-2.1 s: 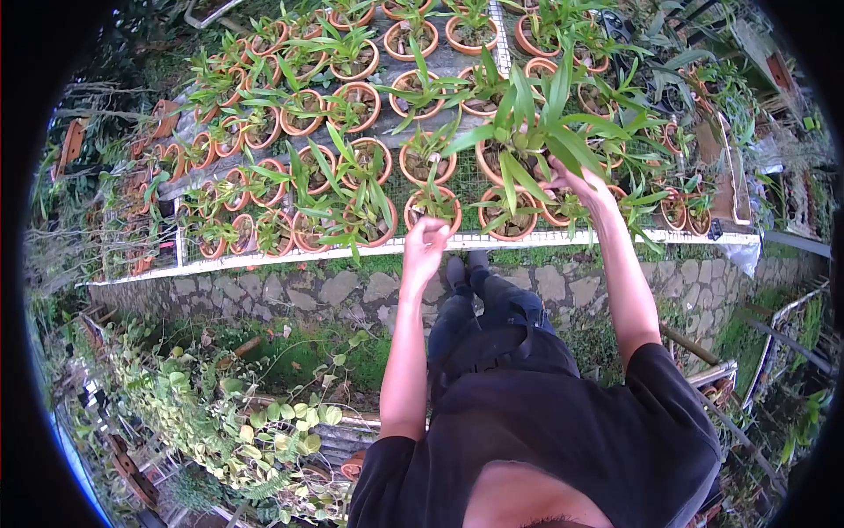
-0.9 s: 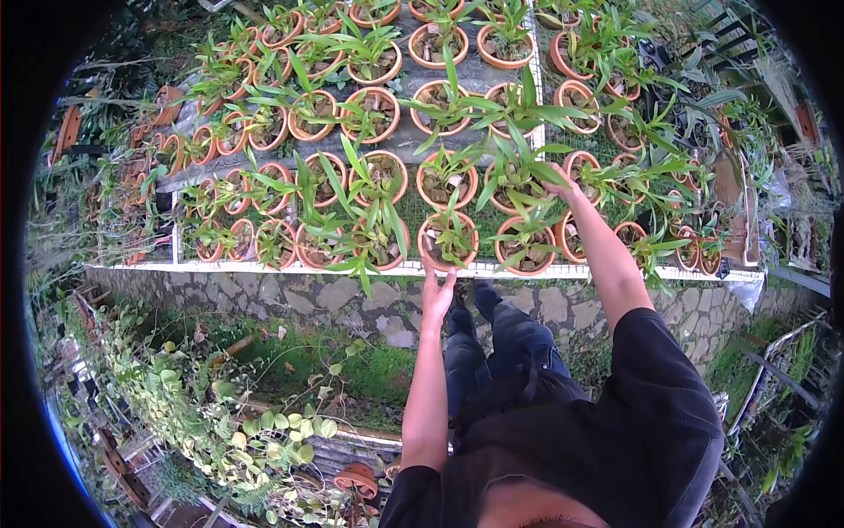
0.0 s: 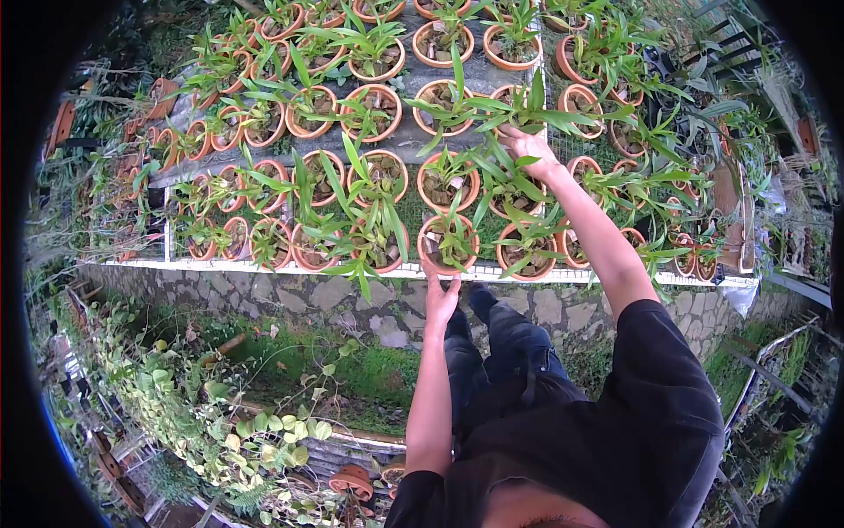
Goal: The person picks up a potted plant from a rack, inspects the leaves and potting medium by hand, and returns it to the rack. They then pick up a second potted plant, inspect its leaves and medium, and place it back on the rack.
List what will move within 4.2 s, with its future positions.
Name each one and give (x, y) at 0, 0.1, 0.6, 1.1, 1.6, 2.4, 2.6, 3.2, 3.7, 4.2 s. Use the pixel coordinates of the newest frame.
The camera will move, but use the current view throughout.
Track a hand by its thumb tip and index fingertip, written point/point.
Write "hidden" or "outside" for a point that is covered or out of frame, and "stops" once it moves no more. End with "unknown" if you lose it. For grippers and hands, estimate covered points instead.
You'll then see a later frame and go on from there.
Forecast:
thin dry brown leaf: hidden hidden hidden hidden hidden (408, 330) (398, 337) (395, 336) (347, 319) (317, 320)
left hand: (457, 276)/(424, 259) (457, 277)/(424, 259) (461, 275)/(425, 260) (460, 277)/(422, 259) (458, 271)/(427, 258) (352, 306)/(358, 319) (342, 319)/(343, 323) (329, 328)/(333, 333) (304, 307)/(302, 309) (274, 287)/(277, 292)
right hand: (510, 152)/(502, 138) (506, 152)/(495, 131) (506, 165)/(496, 128) (509, 143)/(496, 134) (598, 231)/(592, 234) (426, 346)/(441, 345) (415, 354)/(423, 355) (402, 345)/(413, 343) (357, 327)/(363, 328) (312, 332)/(324, 341)

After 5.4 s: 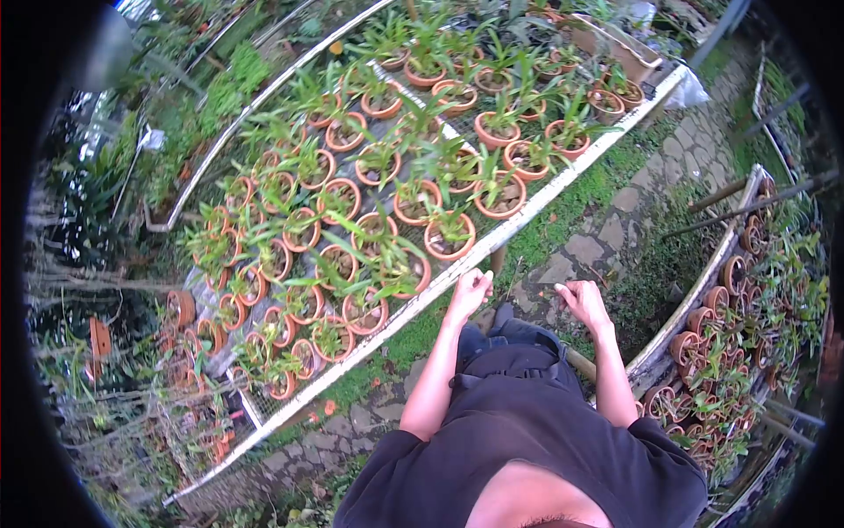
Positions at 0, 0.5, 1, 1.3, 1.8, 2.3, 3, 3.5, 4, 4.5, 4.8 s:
terracotta pot with long-leaved orchid: (381, 100) (381, 100) (381, 100) (381, 100) (381, 100) (381, 100) (381, 100) (382, 103) (380, 84) (495, 70) (595, 104)
thin dry brown leaf: hidden (610, 249) (617, 212) hidden hidden hidden hidden hidden hidden hidden hidden
left hand: (491, 274)/(489, 285) (541, 235)/(539, 238) (554, 191)/(552, 197) (547, 179)/(550, 183) (553, 166)/(555, 171) (528, 126)/(529, 130) (380, 108)/(378, 113) (382, 119)/(382, 119) (379, 101)/(378, 101) (496, 100)/(489, 97) (589, 141)/(574, 138)
right hand: (556, 290)/(562, 297) (613, 268)/(612, 272) (631, 215)/(636, 217) (629, 174)/(637, 182) (619, 145)/(627, 151) (606, 129)/(610, 134) (571, 117)/(575, 119) (544, 103)/(545, 103) (545, 99)/(545, 99) (558, 65)/(549, 50) (612, 84)/(588, 75)

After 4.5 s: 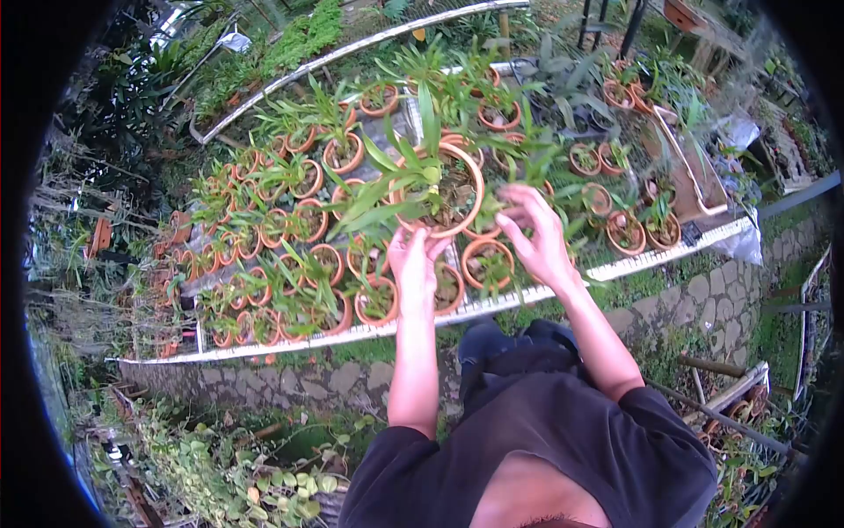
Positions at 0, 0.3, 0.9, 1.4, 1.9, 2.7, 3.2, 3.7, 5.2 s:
terracotta pot with long-leaved orchid: (437, 190) (522, 292) (603, 338) (615, 344) (629, 314) (646, 304) (641, 310) (587, 337) (550, 359)
left hand: (421, 227)/(419, 219) (494, 323)/(485, 308) (568, 342)/(561, 316) (580, 343)/(569, 312) (599, 328)/(570, 308) (618, 329)/(596, 306) (609, 331)/(592, 302) (551, 357)/(533, 321) (506, 378)/(506, 342)
right hand: (502, 222)/(505, 194) (564, 276)/(552, 241) (645, 323)/(628, 299) (648, 344)/(652, 323) (650, 305)/(643, 290) (682, 273)/(678, 271) (687, 276)/(683, 272) (646, 337)/(642, 325) (591, 367)/(587, 351)

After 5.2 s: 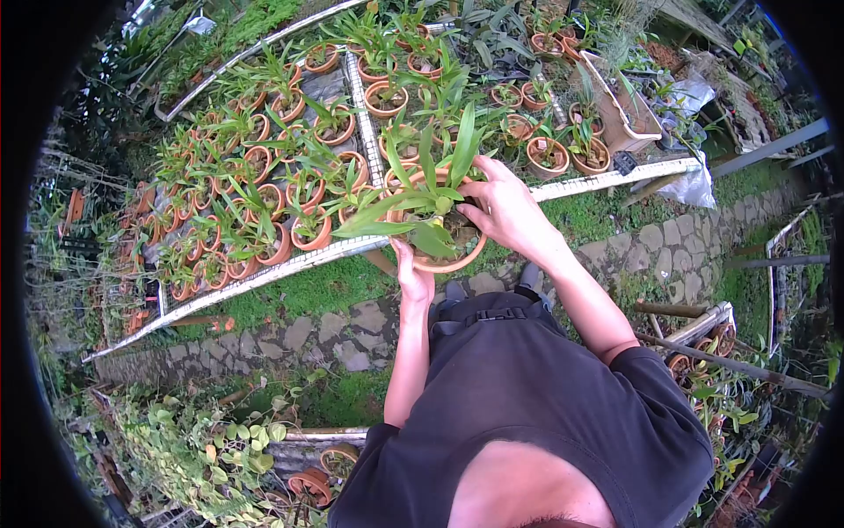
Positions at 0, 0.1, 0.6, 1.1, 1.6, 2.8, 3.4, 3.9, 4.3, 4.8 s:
right hand: (467, 210)/(458, 191) (463, 208)/(456, 192) (460, 201)/(440, 175) (462, 211)/(451, 190) (463, 205)/(447, 183) (473, 242)/(470, 216) (468, 233)/(470, 216) (470, 221)/(475, 218) (459, 232)/(460, 226) (458, 241)/(457, 222)

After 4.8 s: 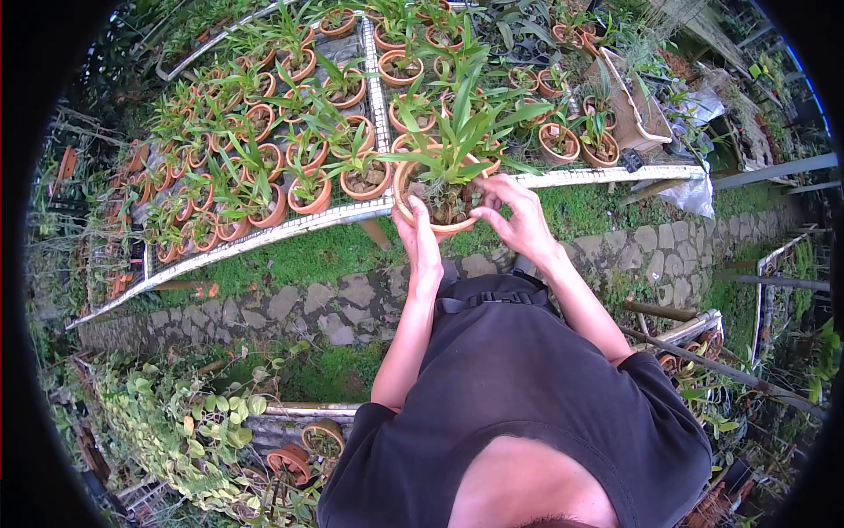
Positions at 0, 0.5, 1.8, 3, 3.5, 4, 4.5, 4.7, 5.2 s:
right hand: (478, 209)/(479, 189) (479, 209)/(481, 201) (478, 198)/(480, 191) (512, 192)/(512, 185) (488, 198)/(491, 180) (492, 178)/(495, 166) (477, 213)/(478, 205) (475, 206)/(481, 202) (504, 181)/(503, 182)

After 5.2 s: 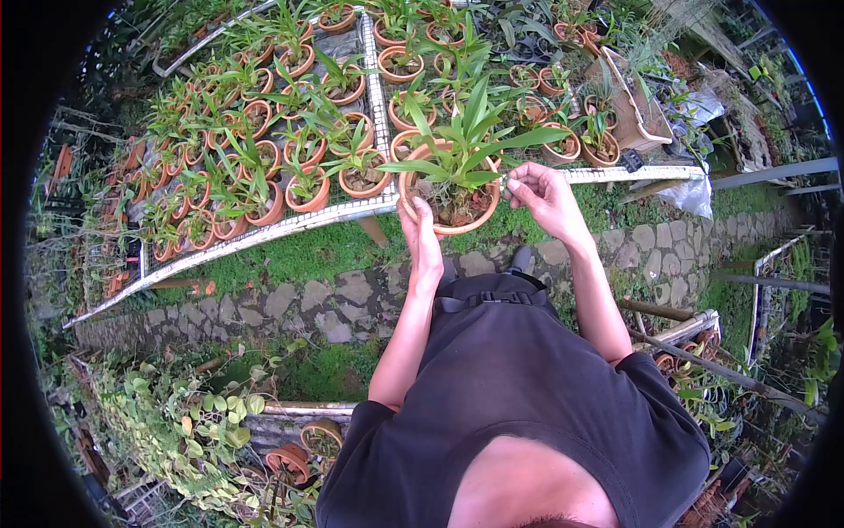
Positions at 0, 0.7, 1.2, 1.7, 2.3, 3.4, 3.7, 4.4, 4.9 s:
right hand: (509, 183)/(508, 184) (482, 215)/(483, 205) (479, 217)/(477, 208) (477, 216)/(479, 212) (480, 213)/(481, 208) (481, 215)/(474, 203) (481, 213)/(475, 203) (475, 215)/(476, 212) (470, 210)/(472, 206)

